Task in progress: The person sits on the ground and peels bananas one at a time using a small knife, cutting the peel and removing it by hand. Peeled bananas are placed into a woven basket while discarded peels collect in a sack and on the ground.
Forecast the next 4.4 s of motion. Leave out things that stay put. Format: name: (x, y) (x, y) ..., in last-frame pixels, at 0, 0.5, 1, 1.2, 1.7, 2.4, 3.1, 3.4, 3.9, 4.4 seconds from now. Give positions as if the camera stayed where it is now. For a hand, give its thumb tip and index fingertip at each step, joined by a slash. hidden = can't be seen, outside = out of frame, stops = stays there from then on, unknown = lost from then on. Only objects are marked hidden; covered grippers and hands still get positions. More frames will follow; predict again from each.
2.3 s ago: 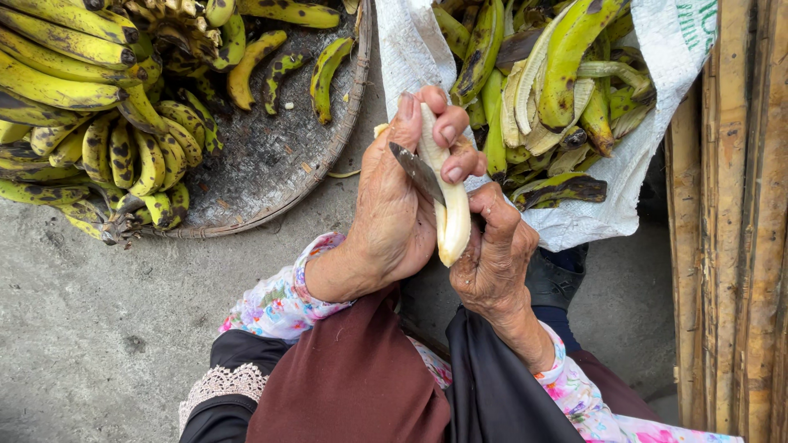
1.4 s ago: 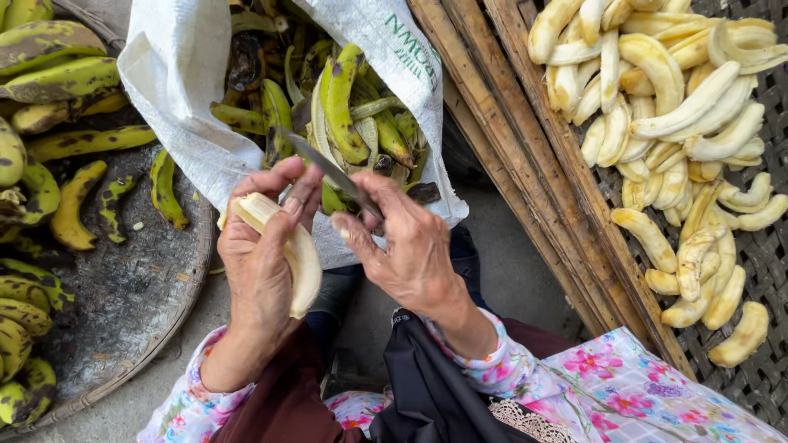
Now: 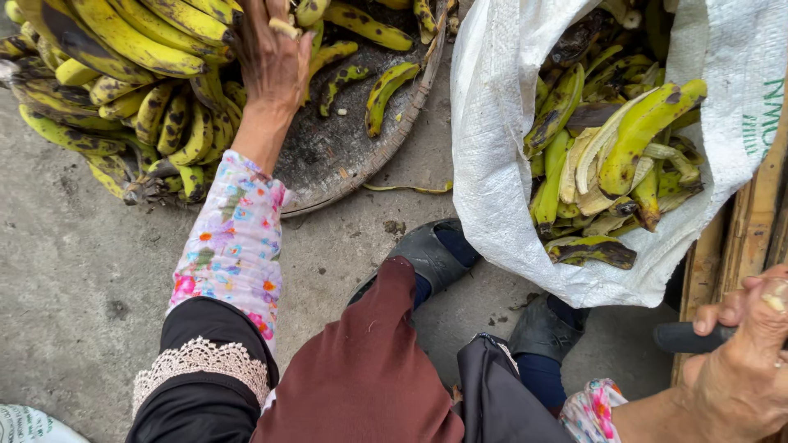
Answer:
knife with dark handle: (726, 338) (737, 307) (734, 319) (715, 332) (638, 314) (625, 242) (553, 223) (574, 224) (537, 228) (522, 224)
bunch of yellow bananas: (135, 31) (135, 31) (262, 90) (299, 107) (331, 136) (325, 144) stops
small yellow banana: hidden hidden hidden hidden hidden (268, 51) (522, 201) (521, 199) (512, 208) (530, 205)
right hand: (764, 296)/(760, 296) (710, 274)/(721, 240) (694, 275)/(701, 251) (672, 285)/(678, 274) (581, 275)/(589, 261) (644, 262)/(615, 219) (557, 257)/(595, 202) (565, 262)/(589, 212) (545, 268)/(580, 209) (532, 261)/(572, 203)

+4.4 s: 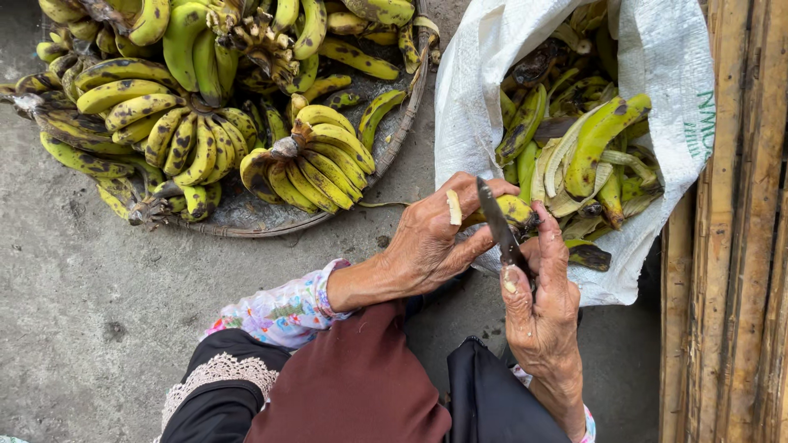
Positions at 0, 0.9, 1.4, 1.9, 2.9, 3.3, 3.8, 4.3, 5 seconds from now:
knife with dark handle: (500, 230) (580, 237) (647, 223) (593, 223) (623, 239) (721, 258) (543, 248) (503, 245) (482, 226)
small yellow banana: (505, 210) (508, 234) (423, 116) (538, 220) (534, 216) (494, 197) (481, 153) (483, 167) (500, 213)
yellow banana peel: hidden hidden hidden hidden (570, 243) (646, 208) (546, 201) stops
left hand: (502, 231)/(509, 192) (524, 250)/(523, 199) (416, 120)/(425, 96) (532, 219)/(542, 188) (529, 247)/(555, 174) (500, 177)/(526, 124) (449, 97)/(485, 85) (453, 105)/(491, 99) (486, 149)/(516, 152)
right hand: (511, 265)/(545, 209) (583, 272)/(580, 230) (622, 248)/(615, 228) (561, 248)/(542, 237) (547, 248)/(555, 244) (644, 219)/(658, 213) (554, 283)/(558, 240) (522, 280)/(525, 246) (507, 270)/(524, 241)

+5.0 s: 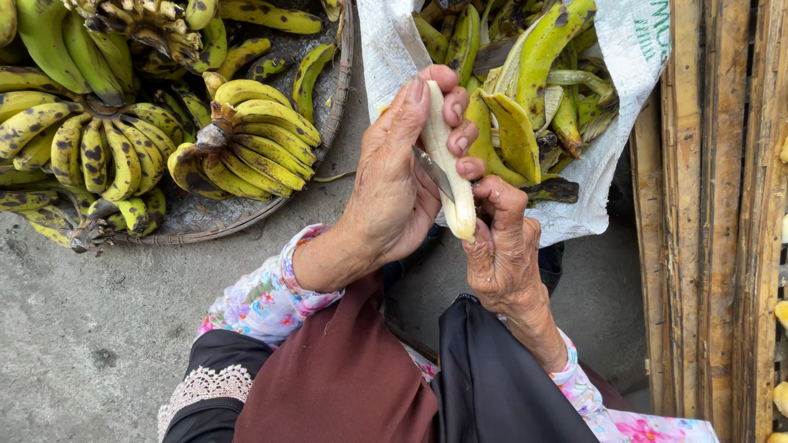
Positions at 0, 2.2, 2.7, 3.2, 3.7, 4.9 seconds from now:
knife with dark handle: (436, 176) hidden (642, 225) (575, 182) (548, 190) (488, 159)
spotted yellow banana: hidden hidden hidden hidden (280, 103) (452, 153)
green banana: hidden hidden (119, 106) (133, 104) (147, 101) (147, 101)

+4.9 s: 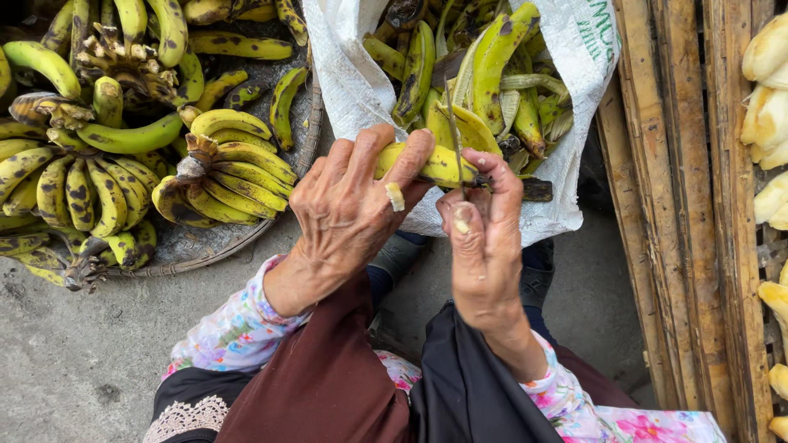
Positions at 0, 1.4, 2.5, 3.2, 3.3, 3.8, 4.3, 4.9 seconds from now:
knife with dark handle: (459, 166) (515, 162) (422, 198) (394, 193) (389, 190) (396, 163) (432, 164) (699, 211)
spotted yellow banana: (425, 164) (436, 172) (364, 117) (389, 155) (394, 164) (413, 187) (400, 187) (616, 212)
long yellow banana peel: hidden (482, 141) (529, 67) stops
left hand: (427, 182)/(424, 135) (459, 207)/(460, 116) (289, 52)/(336, 9) (342, 87)/(382, 96) (346, 93)/(387, 106) (382, 113)/(418, 124) (413, 146)/(414, 116) (523, 231)/(509, 135)
right hand: (462, 204)/(474, 158) (472, 185)/(486, 163) (458, 233)/(452, 202) (432, 218)/(445, 194) (430, 215)/(442, 194) (429, 199)/(448, 178) (425, 189)/(458, 139) (623, 205)/(619, 206)

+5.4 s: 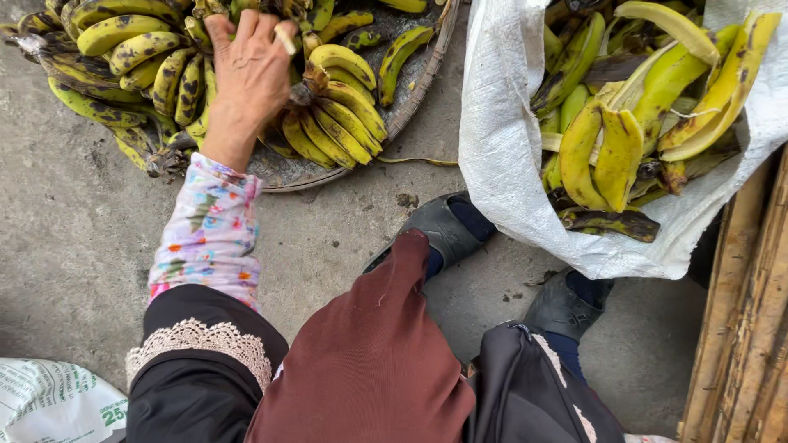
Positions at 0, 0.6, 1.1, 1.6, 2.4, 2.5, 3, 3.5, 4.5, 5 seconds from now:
knife with dark handle: outside (721, 295) (578, 200) (526, 205) (592, 216) (634, 225) (573, 190) (614, 206) (554, 213) (516, 212)
green banana: (261, 35) (248, 8) (303, 39) (479, 181) (491, 155) (479, 122) (537, 156) (543, 190) (502, 106) (511, 126)
green banana peel: hidden hidden hidden hidden hidden hidden hidden (586, 196) (681, 139) (681, 139)
banana crown stem: hidden (313, 7) (453, 118) stops
left hand: (282, 35)/(300, 2) outside outside (510, 197)/(518, 156) (510, 192)/(514, 160) (471, 113)/(481, 96) (527, 145)/(543, 92) (563, 227)/(588, 136) (469, 40)/(504, 29) (483, 56)/(512, 55)

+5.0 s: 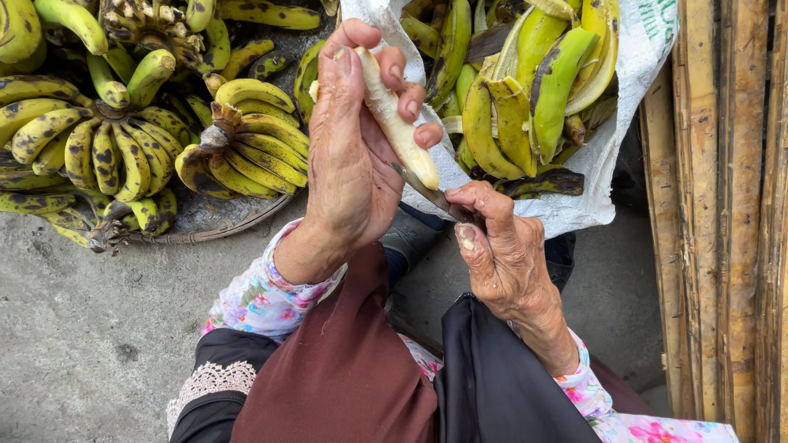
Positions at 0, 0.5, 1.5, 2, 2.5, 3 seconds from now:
knife with dark handle: (435, 197) (409, 172) (479, 160) (625, 295) (677, 302) (728, 309)
green banana: (396, 119) (420, 157) (441, 186) (691, 291) hidden hidden
left hand: (339, 61)/(370, 53) (382, 95)/(407, 92) (465, 162)/(465, 116) (312, 73)/(296, 51) (385, 133)/(383, 90) (380, 152)/(389, 132)
right hand: (463, 223)/(464, 189) (445, 213)/(459, 183) (480, 184)/(510, 152) (686, 250)/(700, 205) unknown

